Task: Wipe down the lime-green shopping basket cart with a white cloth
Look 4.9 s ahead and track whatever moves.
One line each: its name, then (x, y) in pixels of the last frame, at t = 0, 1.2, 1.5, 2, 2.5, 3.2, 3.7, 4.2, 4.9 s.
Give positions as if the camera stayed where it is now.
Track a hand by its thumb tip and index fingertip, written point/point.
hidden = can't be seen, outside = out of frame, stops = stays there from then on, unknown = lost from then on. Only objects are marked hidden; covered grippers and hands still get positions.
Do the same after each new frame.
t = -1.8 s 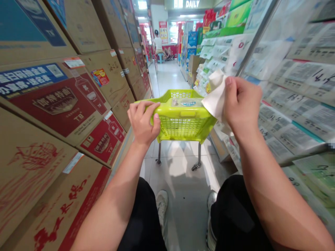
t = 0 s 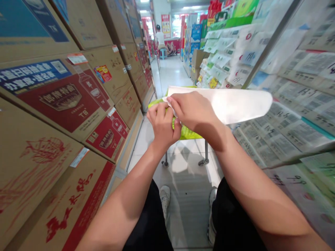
lime-green shopping basket cart: (186, 131) (189, 121) (189, 121) (190, 121) (189, 120) (188, 119) (185, 116) (186, 118) (189, 115)
white cloth: (225, 105) (241, 110) (243, 109) (240, 109) (232, 111) (228, 106) (224, 102) (221, 111) (234, 103)
left hand: (182, 118)/(178, 108) (178, 110)/(178, 103) (183, 111)/(182, 103) (178, 111)/(178, 102) (183, 114)/(179, 105) (174, 113)/(173, 102) (169, 114)/(169, 101) (170, 115)/(168, 106) (176, 116)/(175, 102)
right hand: (169, 96)/(174, 108) (198, 92)/(201, 102) (199, 94)/(198, 98) (203, 91)/(206, 100) (212, 90)/(218, 100) (223, 93)/(224, 99) (219, 95)/(219, 100) (216, 93)/(218, 104) (228, 88)/(221, 97)

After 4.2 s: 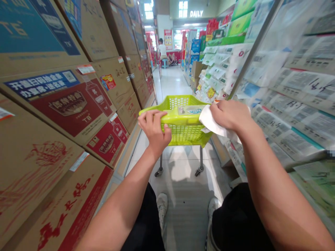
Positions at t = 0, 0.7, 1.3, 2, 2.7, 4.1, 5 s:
lime-green shopping basket cart: (183, 125) (186, 123) (185, 106) (200, 125) (196, 128) (191, 124) (192, 121)
white cloth: (216, 120) (227, 113) (225, 119) (250, 115) hidden (229, 118) (204, 130)
left hand: (169, 123)/(167, 114) (174, 123)/(174, 111) (185, 136)/(176, 108) (191, 129)/(193, 113) (186, 129)/(183, 125) (190, 125)/(192, 125) (177, 129)/(186, 122)
right hand: (211, 104)/(214, 113) (221, 100)/(216, 107) (185, 108)/(189, 117) (222, 111)/(223, 121) unknown

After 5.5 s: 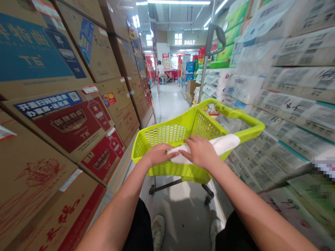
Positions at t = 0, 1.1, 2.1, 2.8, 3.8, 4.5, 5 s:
white cloth: (209, 148) (217, 142) (195, 153) (201, 151) (203, 153) (204, 151) (191, 155)
left hand: (179, 154)/(177, 155) (179, 149)/(173, 150) (174, 138)/(175, 143) (177, 144)/(175, 148) (176, 142)/(175, 149) (172, 136)/(173, 142) (178, 147)/(179, 148)
right hand: (181, 149)/(187, 145) (202, 136)/(210, 141) (186, 152)/(191, 149) (189, 152)/(197, 147) (174, 155)/(187, 151) (184, 145)/(192, 147) (194, 149)/(194, 150)

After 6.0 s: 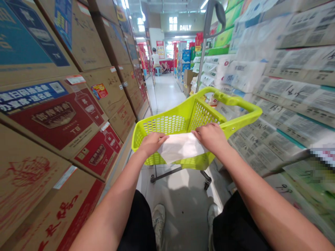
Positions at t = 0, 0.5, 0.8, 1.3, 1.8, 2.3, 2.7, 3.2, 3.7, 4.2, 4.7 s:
white cloth: (183, 146) (194, 144) (195, 144) (199, 142) (199, 141) (206, 139) (201, 142) (200, 142) (203, 142) stops
left hand: (169, 136)/(165, 143) (175, 138)/(173, 138) (176, 141)/(171, 143) (184, 143)/(179, 136) (180, 145)/(177, 143) (182, 144)/(178, 141) (182, 145)/(176, 147) (180, 144)/(174, 146) (179, 144)/(174, 146) (177, 146)/(175, 146) (177, 145)/(175, 144)
right hand: (193, 131)/(199, 135) (183, 135)/(188, 134) (191, 127)/(201, 133) (198, 127)/(202, 132) (195, 131)/(200, 134) (204, 126)/(208, 130) (197, 130)/(203, 133) (192, 134)/(198, 135) (186, 137)/(189, 138) (186, 139)/(188, 138) (183, 141)/(186, 138)

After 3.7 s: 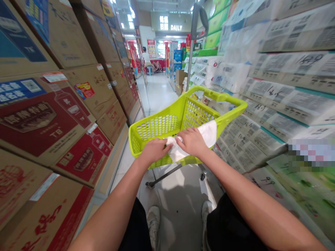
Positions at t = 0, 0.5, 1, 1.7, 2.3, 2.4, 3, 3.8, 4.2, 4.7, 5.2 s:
lime-green shopping basket cart: (178, 125) (178, 126) (178, 125) (177, 125) (173, 129) (174, 128) (173, 131) (174, 128) (167, 127) (161, 125) (162, 123)
white cloth: (195, 141) (197, 139) (197, 140) (192, 142) (198, 130) (196, 129) (189, 143) (190, 146) (191, 135) (188, 136) (180, 149)
left hand: (172, 145)/(167, 146) (169, 146)/(167, 146) (169, 145)/(168, 144) (168, 146)/(166, 147) (158, 171)/(160, 157) (149, 166)/(151, 155) (157, 159)/(151, 157) (161, 157)/(154, 156) (163, 149)/(162, 141) (164, 153)/(164, 144) (166, 152)/(164, 150)
right hand: (178, 137)/(182, 138) (178, 139)/(181, 138) (175, 141)/(179, 138) (178, 136)/(179, 140) (189, 127)/(189, 129) (187, 132)/(186, 131) (187, 156)/(184, 150) (178, 159)/(180, 156) (187, 147)/(189, 147) (170, 152)/(172, 151) (181, 152)/(180, 147)

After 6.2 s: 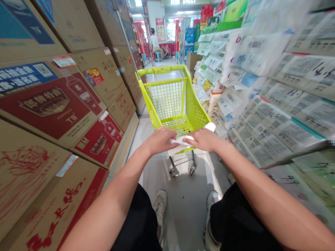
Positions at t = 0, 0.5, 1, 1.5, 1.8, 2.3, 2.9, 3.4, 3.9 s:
white cloth: (188, 141) (192, 141) (183, 140) (186, 139) (183, 141) (192, 139) (201, 139) (210, 137) (200, 133)
left hand: (179, 145)/(175, 142) (177, 136)/(175, 130) (172, 131)/(168, 133) (169, 129)/(166, 131) (173, 129)/(170, 131) (169, 135)/(172, 132) (184, 138)/(185, 132) (170, 127)/(170, 119) (169, 127)/(166, 112)
right hand: (184, 140)/(188, 139) (172, 145)/(178, 142) (184, 141)/(187, 138) (189, 138)/(191, 139) (179, 143)/(184, 140) (194, 136)/(200, 139) (186, 145)/(190, 139) (195, 139)/(201, 140) (193, 125)/(188, 121)

